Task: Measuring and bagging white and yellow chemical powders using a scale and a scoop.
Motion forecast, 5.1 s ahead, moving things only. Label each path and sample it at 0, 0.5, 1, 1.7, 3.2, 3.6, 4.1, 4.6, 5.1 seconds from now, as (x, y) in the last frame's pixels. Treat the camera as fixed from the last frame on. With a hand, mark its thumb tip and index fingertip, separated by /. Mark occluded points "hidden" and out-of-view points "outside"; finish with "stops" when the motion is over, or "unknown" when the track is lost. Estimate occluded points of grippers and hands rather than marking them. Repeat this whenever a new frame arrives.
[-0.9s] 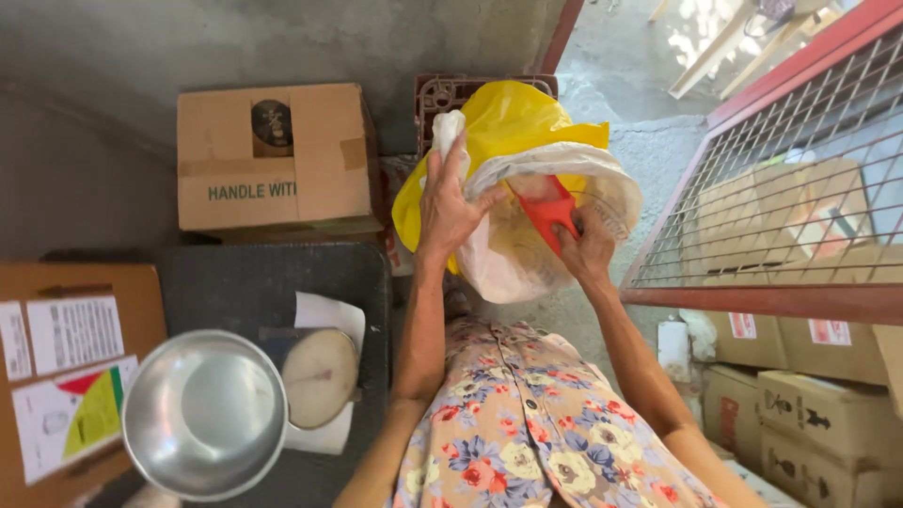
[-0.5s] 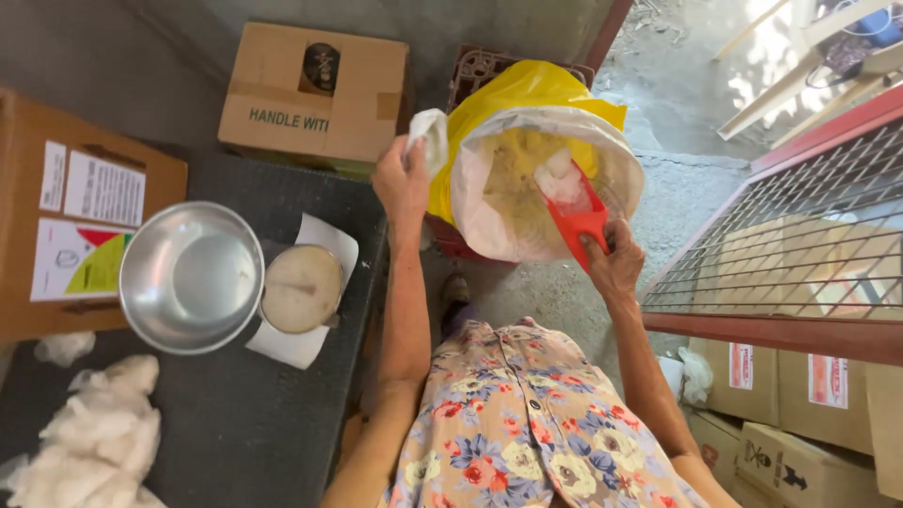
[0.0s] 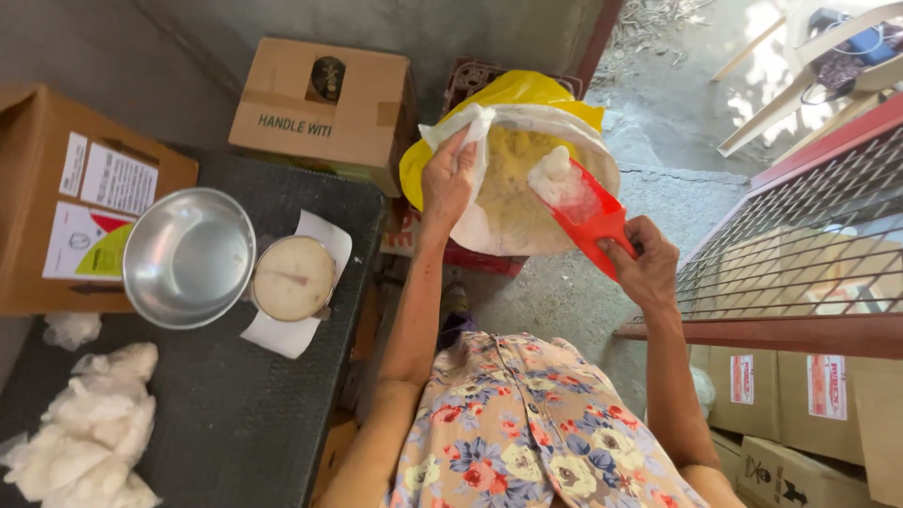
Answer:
red plastic scoop: (586, 212) (589, 218) (598, 214) (558, 229) (64, 306) (27, 332) (81, 291) (66, 308) (76, 276)
small translucent plastic bag: (460, 134) (565, 154) (577, 158) (513, 172) (160, 279) (160, 283) (166, 276) (167, 275) (123, 278)
left hand: (473, 142)/(471, 126) (581, 157)/(584, 146) (562, 198)/(580, 169) (516, 243)/(524, 206) (75, 314)/(73, 296) (66, 315)/(69, 295) (76, 309)/(77, 289) (71, 306)/(73, 285) (49, 322)/(11, 309)
right hand: (606, 240)/(623, 239) (604, 246)/(620, 246) (602, 234)/(622, 242) (561, 239)/(581, 239) (71, 283)/(55, 285) (50, 316)/(20, 317) (78, 265)/(65, 267) (85, 288)/(57, 286) (107, 272)/(86, 250)

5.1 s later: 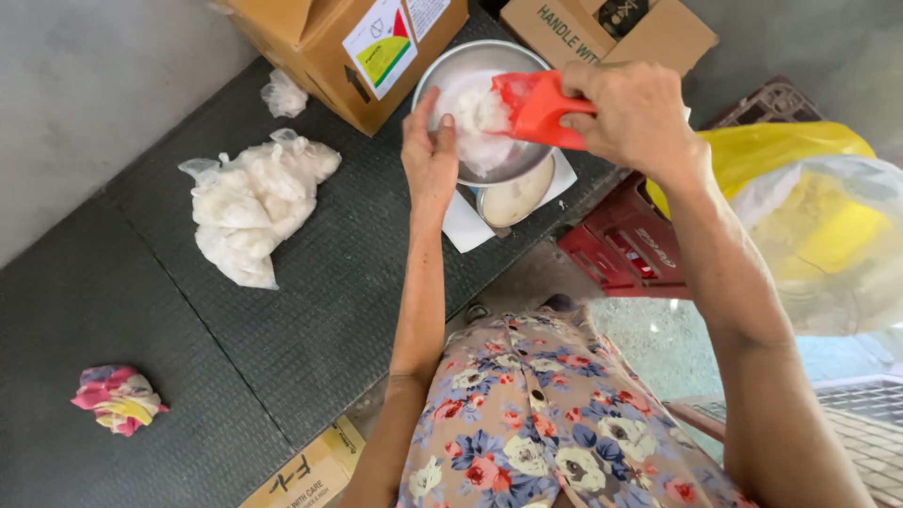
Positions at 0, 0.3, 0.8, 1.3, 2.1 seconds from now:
red plastic scoop: (540, 109) (621, 115) (856, 320) (819, 298) (778, 264)
left hand: (446, 120)/(433, 90) (458, 131)/(436, 98) (651, 216)/(655, 190) (750, 274)/(739, 233) (761, 248)/(758, 217)
right hand: (564, 123)/(573, 96) (658, 141)/(689, 121) (889, 352)/outside (822, 315)/(839, 317) (779, 281)/(796, 283)

